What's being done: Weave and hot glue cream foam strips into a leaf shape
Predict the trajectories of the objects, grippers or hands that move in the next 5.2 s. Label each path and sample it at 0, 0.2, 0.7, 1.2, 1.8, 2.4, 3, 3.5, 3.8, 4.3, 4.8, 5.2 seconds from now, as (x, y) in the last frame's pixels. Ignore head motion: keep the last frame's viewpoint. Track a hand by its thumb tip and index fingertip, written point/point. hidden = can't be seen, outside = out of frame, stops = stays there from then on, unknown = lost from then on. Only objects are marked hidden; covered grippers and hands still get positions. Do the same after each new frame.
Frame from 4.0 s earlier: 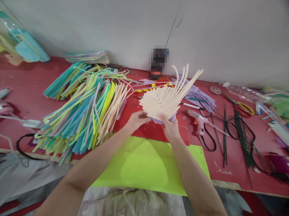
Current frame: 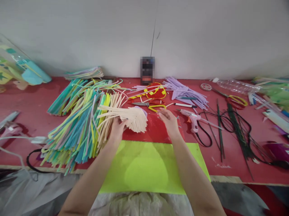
cream woven pipe-cleaner leaf with purple backing: (133, 118) (133, 120) (135, 122) (136, 123) (137, 123) (137, 123) (138, 123) (138, 122) (138, 123) (138, 123) (137, 121) (137, 120)
pink hot glue gun: (193, 118) (193, 118) (193, 117) (193, 117) (193, 105) (172, 106) (171, 110) (167, 113) (168, 112) (167, 112) (168, 111) (172, 114)
left hand: (129, 119)/(126, 116) (130, 124)/(127, 120) (135, 122)/(137, 123) (145, 113)/(146, 113) (144, 110)/(145, 111) (149, 119)/(146, 117) (148, 120)/(146, 116) (147, 120)/(145, 117) (149, 119)/(145, 116) (150, 120)/(145, 116) (145, 116)/(146, 115) (145, 111)/(145, 112)
right hand: (160, 114)/(160, 109) (170, 111)/(170, 108) (202, 118)/(201, 121) (189, 118)/(195, 121) (191, 108)/(193, 111) (168, 109)/(175, 111) (165, 115)/(175, 114) (163, 118)/(171, 116) (163, 117)/(173, 115) (163, 118)/(171, 114) (163, 117)/(172, 116) (164, 120)/(176, 121)

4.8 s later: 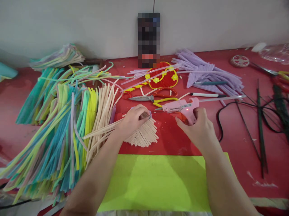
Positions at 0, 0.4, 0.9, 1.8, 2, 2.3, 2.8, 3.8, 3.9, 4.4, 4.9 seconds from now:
pink hot glue gun: (184, 108) (188, 113) (187, 115) (182, 118) (181, 119) (182, 119) (182, 119) (182, 119) (183, 119) (183, 119) (196, 114)
right hand: (176, 119)/(191, 116) (178, 123)/(197, 125) (178, 124)/(195, 126) (175, 126)/(190, 128) (174, 128)/(189, 128) (174, 128)/(190, 128) (175, 127)/(190, 129) (176, 128)/(191, 130) (175, 128)/(191, 130) (176, 129)/(191, 131) (182, 126)/(200, 127)

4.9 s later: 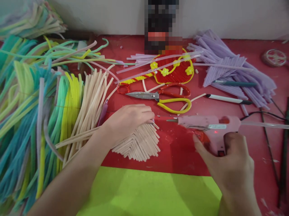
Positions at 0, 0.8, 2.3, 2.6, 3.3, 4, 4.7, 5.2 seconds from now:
pink hot glue gun: (214, 127) (233, 120) (232, 125) stops
left hand: (151, 119)/(152, 122) (152, 108)/(145, 115) (152, 109)/(145, 116) (152, 108)/(145, 116) (153, 108)/(144, 117) (153, 113)/(153, 125) (154, 115)/(152, 126) (155, 115)/(151, 124)
right hand: (192, 138)/(215, 142) (219, 126)/(241, 131) (162, 138)/(155, 129) (162, 139)/(154, 129) (163, 138)/(155, 129) (163, 138)/(156, 131) (162, 136)/(156, 130) (162, 136)/(156, 130)

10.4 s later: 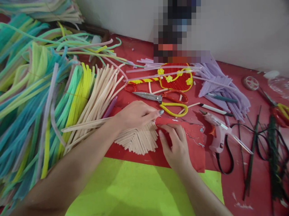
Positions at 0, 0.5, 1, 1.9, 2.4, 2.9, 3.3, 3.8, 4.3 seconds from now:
left hand: (161, 112)/(152, 123) (160, 112)/(152, 123) (160, 113)/(151, 123) (160, 112)/(153, 122) (159, 111)/(153, 122) (158, 112)/(152, 120) (158, 113)/(149, 121) (156, 115)/(149, 122) (156, 119)/(155, 117)

